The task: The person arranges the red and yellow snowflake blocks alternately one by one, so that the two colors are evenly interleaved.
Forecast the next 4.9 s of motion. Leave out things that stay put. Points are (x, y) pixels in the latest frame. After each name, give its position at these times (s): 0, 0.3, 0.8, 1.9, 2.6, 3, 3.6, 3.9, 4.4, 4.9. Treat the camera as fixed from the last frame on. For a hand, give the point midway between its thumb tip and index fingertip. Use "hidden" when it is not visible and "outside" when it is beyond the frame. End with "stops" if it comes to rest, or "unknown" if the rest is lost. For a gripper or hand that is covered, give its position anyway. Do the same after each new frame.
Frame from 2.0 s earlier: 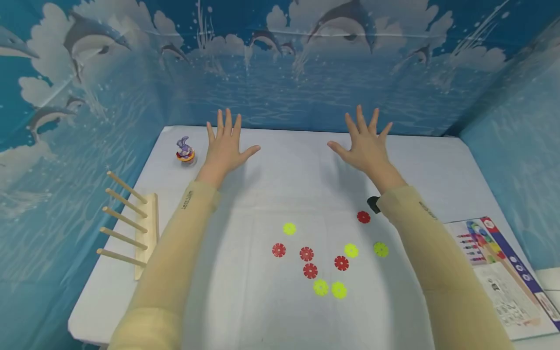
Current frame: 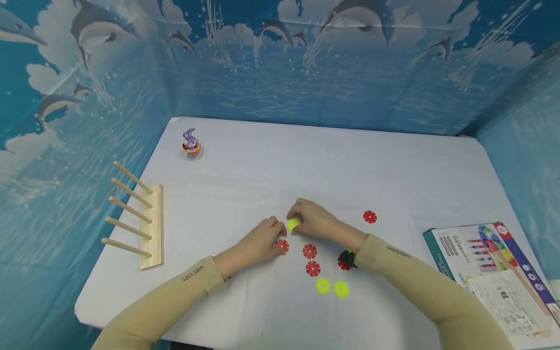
red snowflake block: (283, 246) (283, 245) (282, 241) (258, 180) stops
yellow snowflake block: (293, 225) (293, 225) (293, 224) (272, 179) stops
left hand: (293, 245) (293, 247) (292, 243) (269, 178) (267, 178) (268, 178) (271, 178) stops
right hand: (298, 226) (299, 227) (301, 225) (280, 178) (277, 177) (277, 178) (278, 178) (279, 177) (282, 178) (303, 203)

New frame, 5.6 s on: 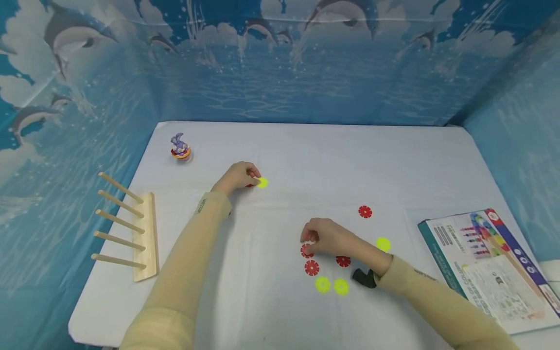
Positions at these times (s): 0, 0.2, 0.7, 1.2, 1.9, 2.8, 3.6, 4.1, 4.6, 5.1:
red snowflake block: (306, 251) (307, 250) (307, 251) (306, 245) (287, 192) (274, 182) stops
left hand: (268, 180) (268, 180) (268, 181) (268, 181) (268, 181) (268, 181) (269, 180) (278, 180) stops
right hand: (313, 248) (312, 252) (314, 254) (313, 246) (295, 191) (283, 179) (283, 180) (285, 179) (292, 175) (340, 190)

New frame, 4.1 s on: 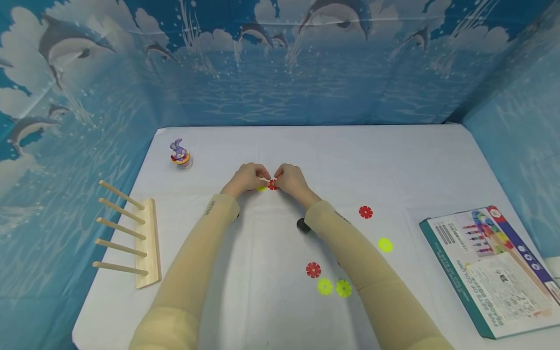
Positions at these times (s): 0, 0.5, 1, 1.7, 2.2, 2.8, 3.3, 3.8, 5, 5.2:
yellow snowflake block: (355, 249) (355, 249) (355, 249) (355, 249) (357, 245) (352, 238) (325, 206) (296, 184) (287, 184) (287, 183)
right hand: (284, 181) (290, 177) (338, 191) (365, 242) (362, 247) (360, 240) (334, 205) (304, 182) (298, 182) (298, 182)

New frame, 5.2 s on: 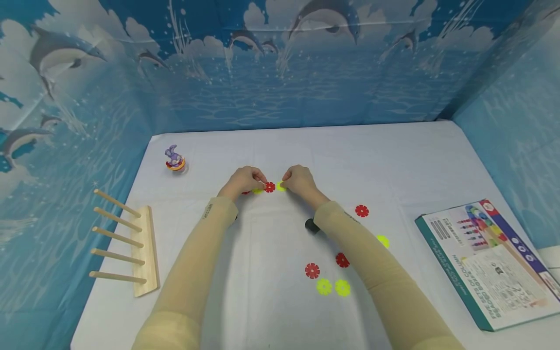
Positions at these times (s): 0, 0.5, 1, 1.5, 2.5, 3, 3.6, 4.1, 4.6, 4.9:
red snowflake block: (361, 211) (361, 211) (361, 211) (361, 211) (361, 211) (362, 210) (360, 212) (337, 203) (304, 186) (296, 184)
left hand: (274, 185) (274, 184) (285, 184) stops
right hand: (292, 184) (291, 184) (292, 184) (292, 183) (369, 203) (369, 210) (368, 214) (346, 201) (314, 183) (307, 182)

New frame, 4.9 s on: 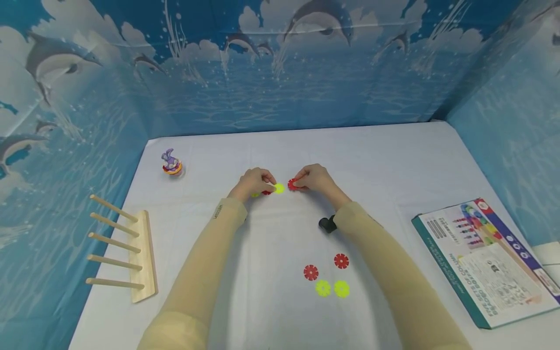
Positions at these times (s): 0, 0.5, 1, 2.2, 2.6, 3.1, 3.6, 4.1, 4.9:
left hand: (283, 187) (283, 187) (283, 187) (296, 186) stops
right hand: (304, 183) (302, 184) (302, 186) (303, 186) (305, 185) (323, 207) (344, 268) (345, 292) (345, 290)

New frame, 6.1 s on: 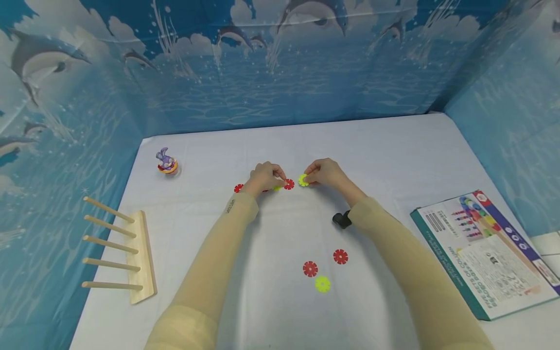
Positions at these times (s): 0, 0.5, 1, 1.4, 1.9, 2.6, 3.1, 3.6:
left hand: (294, 183) (294, 183) (295, 183) (296, 181) (304, 181) stops
right hand: (314, 178) (312, 179) (313, 181) (312, 181) (312, 181) (314, 181) (333, 209) (348, 245)

